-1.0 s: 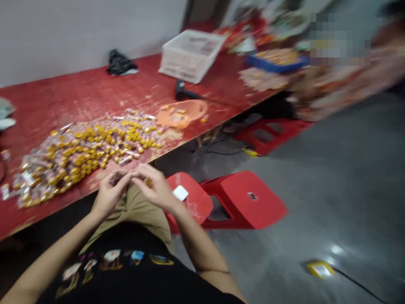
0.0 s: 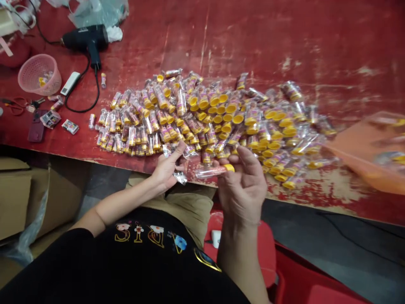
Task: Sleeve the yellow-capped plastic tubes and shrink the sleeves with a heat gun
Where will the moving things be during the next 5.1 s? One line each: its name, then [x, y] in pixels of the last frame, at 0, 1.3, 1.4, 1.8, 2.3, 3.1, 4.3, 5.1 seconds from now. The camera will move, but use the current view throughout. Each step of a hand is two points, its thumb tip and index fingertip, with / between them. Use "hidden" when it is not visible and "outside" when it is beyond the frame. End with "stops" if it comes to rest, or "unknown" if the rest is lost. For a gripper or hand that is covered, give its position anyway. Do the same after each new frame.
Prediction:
bunch of printed shrink sleeves: [178, 165] [185, 178] [185, 179] [189, 184] [187, 184] [199, 181] [190, 183] [179, 181]
yellow-capped plastic tube: [214, 171] [210, 185] [208, 187] [210, 189] [233, 168] hidden hidden hidden
yellow-capped plastic tube: hidden hidden hidden hidden hidden outside hidden [229, 173]
left hand: [194, 140]/[182, 151] [211, 179]/[195, 175] [212, 181]/[196, 177] [218, 192]/[204, 184] [203, 167]/[202, 163] [221, 173]/[203, 171] [208, 169]/[200, 167] [189, 159]/[181, 165]
right hand: [223, 170]/[235, 151] [215, 201]/[219, 188] [214, 202]/[220, 189] [214, 198]/[221, 193] [244, 174]/[247, 169] [368, 147]/[378, 152] unknown

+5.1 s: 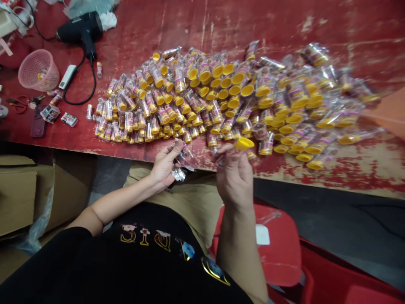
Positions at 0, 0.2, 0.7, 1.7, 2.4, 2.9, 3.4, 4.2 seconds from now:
bunch of printed shrink sleeves: [178, 165] [178, 167] [178, 167] [175, 166] [177, 175] [177, 178] [179, 185] [175, 177]
yellow-capped plastic tube: [234, 149] [227, 166] [221, 168] [204, 176] [206, 179] [206, 177] [203, 176] [239, 154]
left hand: [187, 138]/[180, 148] [185, 140]/[182, 148] [194, 150]/[183, 157] [194, 154]/[187, 150] [203, 167]/[191, 167] [209, 174]/[204, 176] [211, 175]/[208, 171] [196, 168]/[194, 170]
right hand: [227, 154]/[216, 152] [223, 168]/[219, 161] [217, 169]/[229, 161] [207, 190]/[214, 173] [207, 189]/[215, 176] [205, 187]/[214, 174] [209, 184]/[217, 182] [242, 161]/[252, 159]

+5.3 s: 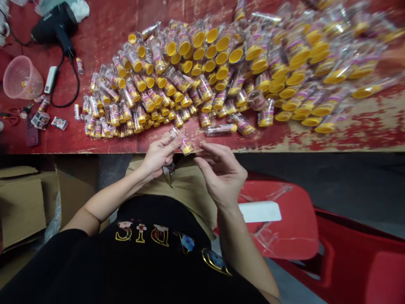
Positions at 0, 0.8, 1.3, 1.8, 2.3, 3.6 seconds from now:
bunch of printed shrink sleeves: [167, 167] [168, 174] [168, 178] [174, 176] [173, 179] [168, 175]
yellow-capped plastic tube: [182, 142] [176, 141] [185, 149] [190, 145] [189, 148] [187, 153]
left hand: [187, 136]/[184, 143] [182, 144]/[177, 141] [187, 141]/[181, 153] [196, 140]/[191, 142] [192, 141]/[187, 128] [185, 148]/[181, 131]
right hand: [198, 159]/[204, 145] [206, 154]/[208, 145] [188, 160]/[194, 148] [200, 155]/[203, 147] [199, 162]/[203, 156] [200, 167]/[205, 162]

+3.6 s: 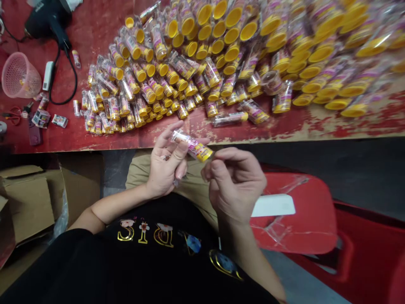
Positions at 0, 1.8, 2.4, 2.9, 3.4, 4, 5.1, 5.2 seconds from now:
bunch of printed shrink sleeves: [172, 171] hidden [155, 161] [170, 176] [182, 180] [184, 169] [145, 158] [149, 158]
yellow-capped plastic tube: [192, 146] hidden [191, 156] [213, 177] [225, 177] [234, 165] hidden hidden
left hand: [190, 140]/[185, 123] [159, 144]/[165, 140] [169, 157]/[179, 148] [199, 183]/[192, 185] [220, 190]/[204, 181] [209, 164]/[203, 169] [162, 152]/[160, 153] [164, 154]/[164, 155]
right hand: [207, 161]/[212, 155] [188, 147]/[200, 150] [182, 160]/[186, 157] [216, 172]/[208, 173] [233, 164]/[227, 175] [227, 164]/[221, 160] unknown

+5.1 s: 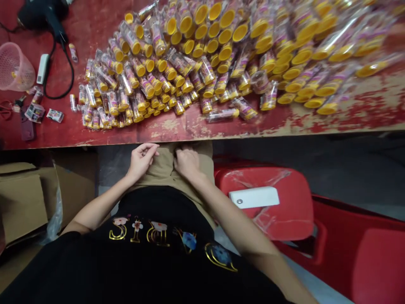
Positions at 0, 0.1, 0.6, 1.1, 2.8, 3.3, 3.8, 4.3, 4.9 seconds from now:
bunch of printed shrink sleeves: [144, 152] [148, 152] [156, 160] [186, 158] [196, 119] [179, 139] [178, 148] [180, 153] [180, 154]
yellow-capped plastic tube: hidden hidden hidden hidden outside [247, 157] [230, 151] [234, 146] [218, 150]
printed shrink sleeve: hidden hidden [190, 160] [213, 156] [230, 112] [219, 133] [197, 131] [202, 134] [204, 126]
left hand: [160, 145]/[158, 147] [163, 147]/[162, 149] [174, 157]/[171, 156] [211, 159]/[198, 161] [227, 107]/[215, 119] [208, 134]/[205, 133] [194, 114]/[184, 135] [194, 117]/[190, 138] [211, 130]/[196, 128]

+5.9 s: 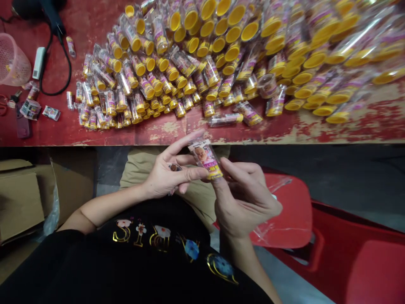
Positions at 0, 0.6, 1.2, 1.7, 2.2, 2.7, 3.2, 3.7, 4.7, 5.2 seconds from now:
bunch of printed shrink sleeves: [174, 171] [183, 164] [190, 154] [182, 145] [200, 117] [163, 146] [163, 149] [167, 146] [180, 148] [187, 138]
yellow-capped plastic tube: [206, 160] [212, 143] [330, 38] hidden hidden hidden hidden hidden hidden hidden
yellow-capped plastic tube: hidden hidden hidden hidden outside [223, 139] [217, 147] [211, 156] [205, 146] [217, 134]
printed shrink sleeve: [205, 158] [211, 141] [330, 37] hidden hidden hidden hidden hidden hidden hidden
left hand: [214, 173]/[203, 129] [222, 151]/[207, 119] [205, 123]/[201, 115] [193, 119]/[187, 113] [231, 89]/[203, 108] [180, 118]/[178, 127] [173, 114]/[169, 134] [194, 130]/[188, 139] [215, 148]/[203, 121] [228, 132]/[214, 110]
right hand: [209, 174]/[223, 160] [218, 156]/[227, 145] [321, 57]/[322, 47] outside [293, 76]/[286, 72] [197, 129]/[199, 136] unknown

